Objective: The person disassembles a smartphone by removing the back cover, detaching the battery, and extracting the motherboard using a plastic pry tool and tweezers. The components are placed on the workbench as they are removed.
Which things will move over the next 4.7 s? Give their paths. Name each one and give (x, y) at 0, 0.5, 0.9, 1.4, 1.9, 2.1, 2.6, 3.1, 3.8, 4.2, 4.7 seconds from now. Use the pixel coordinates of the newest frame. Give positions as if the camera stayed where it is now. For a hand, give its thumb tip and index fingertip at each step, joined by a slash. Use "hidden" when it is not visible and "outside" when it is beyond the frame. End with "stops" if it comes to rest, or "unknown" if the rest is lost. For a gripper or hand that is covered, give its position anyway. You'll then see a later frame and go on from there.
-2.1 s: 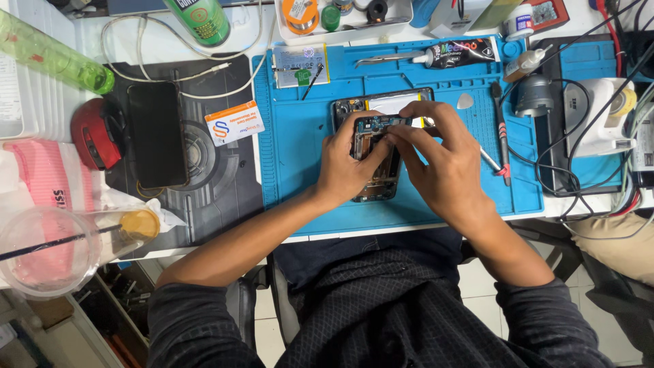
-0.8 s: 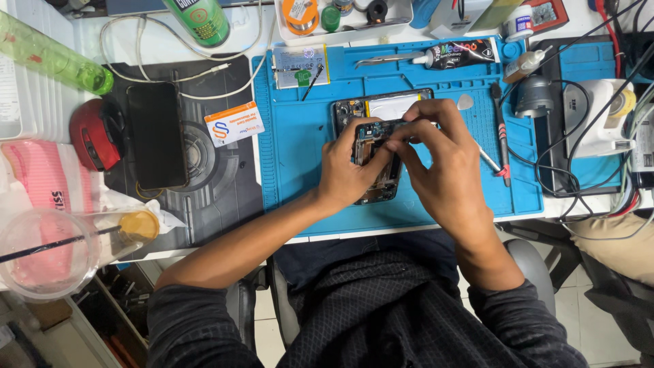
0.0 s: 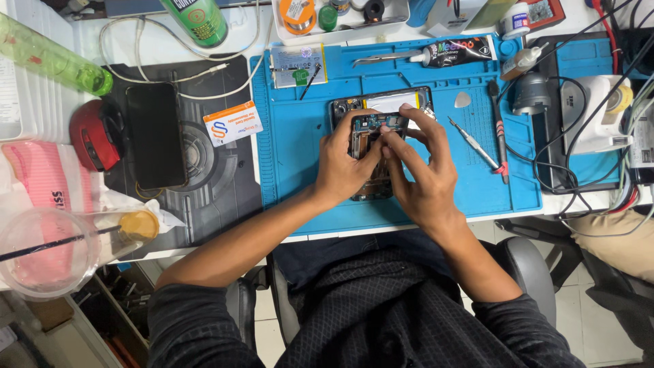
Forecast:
opened smartphone chassis with orange flex cables: (375, 156) (376, 155) (375, 155) (379, 155) (405, 125) (393, 101) (338, 60) (356, 80) (357, 123) (364, 122) (370, 131)
gray plastic pry pick: (462, 99) (462, 99) (462, 99) (462, 99) (462, 99) (462, 99) (462, 99) hidden hidden (460, 101) (481, 127)
small blue-green circuit board with black cable: (378, 122) (378, 119) (379, 120) (383, 119) (438, 84) (449, 83) (383, 34) (412, 72) (394, 160) (408, 157) (425, 146)
left hand: (384, 138)/(376, 116) (385, 128)/(378, 116) (384, 131)/(381, 118) (389, 132)/(385, 113) (375, 130)/(394, 99) (318, 94)/(381, 92) (272, 76)/(316, 38) (353, 109)/(346, 51) (267, 83)/(373, 93) (352, 142)/(376, 61) (397, 160)/(391, 98)
right hand: (385, 144)/(383, 128) (404, 133)/(405, 111) (408, 130)/(406, 109) (407, 132)/(407, 106) (455, 104)/(464, 87) (451, 116)/(458, 87) (535, 86)/(544, 74) (453, 106)/(461, 96) (457, 105)/(467, 90) (454, 105)/(464, 87) (466, 125)/(479, 123)

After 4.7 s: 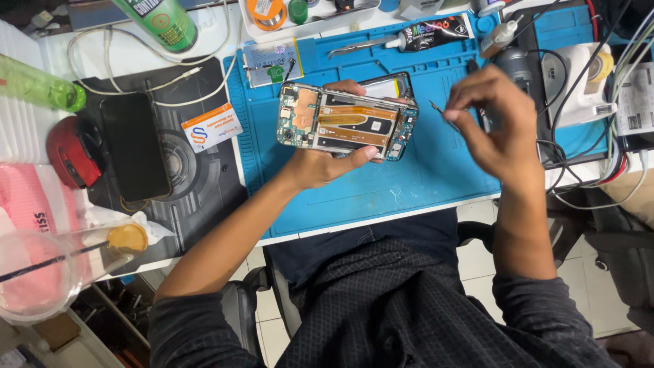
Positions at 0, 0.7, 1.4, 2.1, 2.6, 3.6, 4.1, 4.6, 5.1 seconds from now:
gray plastic pry pick: (450, 110) (438, 109) (422, 111) (427, 102) (430, 97) (433, 100) (434, 104) (416, 129) (413, 129)
small blue-green circuit board with black cable: (404, 133) (406, 132) (405, 130) (406, 129) (407, 134) (408, 133) (405, 125) (396, 110) (400, 114)
left hand: (377, 150)/(364, 87) (378, 151)/(365, 96) (382, 153)/(368, 101) (381, 151)/(364, 99) (379, 152)/(364, 96) (380, 151)/(366, 92) (377, 145)/(360, 83) (378, 142)/(351, 91) (384, 146)/(355, 100)
right hand: (443, 109)/(455, 105) (437, 115)/(447, 103) (424, 116)/(425, 110) (427, 106)/(424, 84) (429, 106)/(421, 78) (430, 113)/(429, 98) (430, 110)/(437, 92) (412, 135)/(423, 130) (408, 128)/(419, 126)

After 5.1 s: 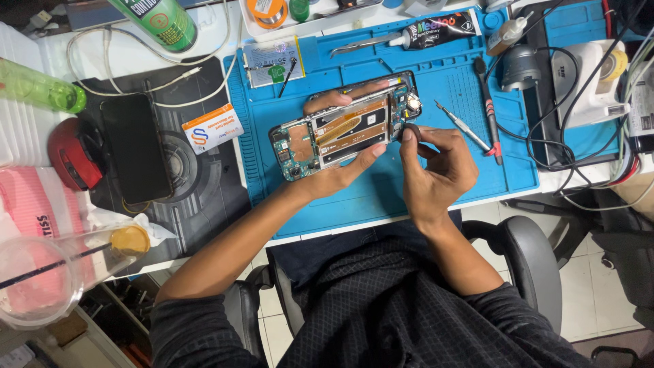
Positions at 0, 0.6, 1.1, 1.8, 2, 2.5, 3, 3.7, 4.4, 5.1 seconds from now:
opened smartphone chassis with orange flex cables: (337, 133) (334, 130) (333, 128) (340, 122) (341, 120) (333, 115) (333, 111) (335, 111) (343, 117) (339, 115)
gray plastic pry pick: (409, 133) (411, 125) (412, 125) (404, 142) (397, 152) (380, 155) (366, 159) (360, 160) (360, 163) (364, 164)
small blue-green circuit board with black cable: (398, 116) (393, 110) (393, 110) (396, 143) (395, 147) (381, 157) (364, 167) (361, 167) (366, 176) (361, 175)
left hand: (382, 148)/(352, 102) (377, 145)/(345, 101) (377, 145)/(346, 97) (357, 141)/(357, 87) (356, 144)/(364, 88) (335, 142)/(349, 70) (312, 120)/(346, 71) (311, 115)/(350, 72) (325, 128)/(364, 93) (308, 118)/(357, 74)
right hand: (407, 129)/(418, 127) (412, 128)/(413, 123) (412, 129)/(414, 123) (405, 144)/(412, 136) (395, 164)/(397, 146) (391, 167)/(382, 151) (380, 168)/(367, 157) (385, 167)/(359, 158) (375, 166)/(361, 161) (375, 171)/(365, 162)

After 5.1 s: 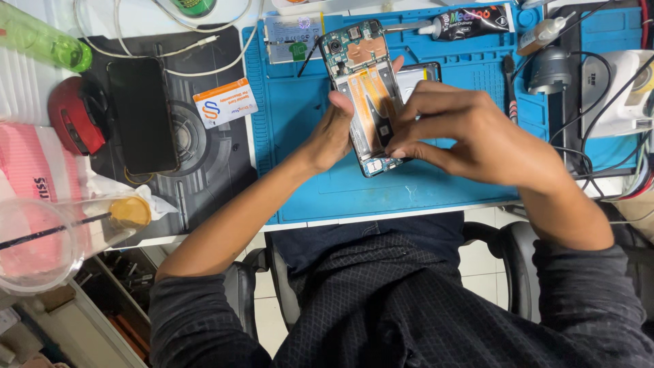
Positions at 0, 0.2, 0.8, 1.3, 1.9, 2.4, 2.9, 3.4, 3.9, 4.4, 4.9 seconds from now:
opened smartphone chassis with orange flex cables: (366, 98) (366, 96) (367, 98) (367, 97) (364, 94) (367, 98) (368, 99) (366, 97) (362, 94) (340, 83) (349, 84)
small blue-green circuit board with black cable: (382, 164) (383, 162) (382, 162) (382, 162) (379, 160) (380, 162) (381, 161) (381, 160) (379, 155) (392, 119) (409, 96)
left hand: (336, 98)/(388, 58) (337, 95)/(387, 55) (335, 100)/(389, 59) (337, 100)/(385, 56) (332, 98)/(386, 57) (337, 100)/(385, 57) (337, 98)/(385, 58) (333, 95)/(384, 57) (332, 89)/(383, 57) (343, 116)/(354, 44) (400, 115)/(361, 40)
right hand: (401, 160)/(392, 150) (403, 165)/(391, 150) (398, 154)/(385, 145) (394, 150)/(381, 143) (393, 158)/(382, 147) (392, 154)/(382, 149) (389, 153)/(383, 142) (393, 154)/(385, 139) (405, 149)/(374, 133) (379, 149)/(397, 132) (402, 132)/(405, 117)

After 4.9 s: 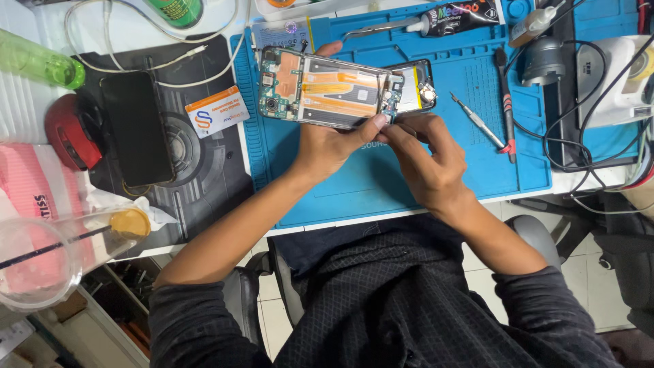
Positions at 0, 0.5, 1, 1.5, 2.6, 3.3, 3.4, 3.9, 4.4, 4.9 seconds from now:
opened smartphone chassis with orange flex cables: (331, 89) (319, 91) (318, 93) (338, 105) (389, 126) (373, 114) (372, 114) (358, 118) stops
gray plastic pry pick: hidden hidden hidden hidden (428, 88) (425, 76) (419, 76) (411, 80) stops
small blue-green circuit board with black cable: (392, 99) (382, 100) (428, 105) (457, 73) (408, 77) stops
left hand: (385, 118)/(341, 45) (368, 108)/(339, 63) (369, 105)/(340, 60) (391, 138)/(364, 77) (406, 177)/(413, 111) (336, 102)/(401, 94) (331, 94)/(401, 91) (360, 108)/(384, 98) (367, 112)/(388, 98) (367, 113)/(386, 100)
right hand: (388, 135)/(388, 120) (380, 135)/(383, 122) (442, 112)/(436, 112) (497, 60)/(478, 67) (425, 105)/(419, 94) (430, 70)/(441, 66) (424, 75)/(434, 74) (421, 85)/(425, 78) (426, 84)/(435, 69) (419, 87)/(433, 67)

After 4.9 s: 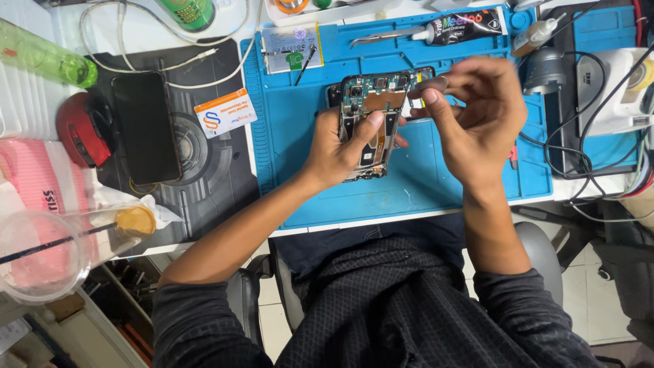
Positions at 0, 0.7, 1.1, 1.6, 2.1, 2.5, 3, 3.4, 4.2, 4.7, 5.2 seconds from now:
opened smartphone chassis with orange flex cables: (370, 126) (372, 127) (371, 129) (370, 127) (370, 126) (366, 123) (365, 123) (363, 122) (357, 116) (365, 124) (372, 129)
gray plastic pry pick: (425, 88) (421, 90) (424, 88) (422, 89) (421, 93) (419, 101) (412, 96) (408, 94) (422, 133) hidden hidden
left hand: (378, 116)/(396, 104) (382, 119)/(397, 105) (381, 118)/(399, 109) (378, 114)/(397, 106) (380, 113)/(400, 107) (377, 113)/(394, 109) (377, 108)/(393, 100) (376, 105)/(393, 97) (356, 92)/(383, 96) (362, 110)/(391, 111) (374, 115)/(386, 118)
right hand: (430, 92)/(444, 72) (421, 91)/(422, 82) (425, 90)/(425, 83) (417, 95)/(412, 77) (412, 106)/(416, 102) (412, 114)/(417, 111) (408, 103)/(414, 98) (404, 104)/(411, 102) (415, 145)/(416, 145) (415, 115)/(446, 84) (391, 115)/(406, 69)

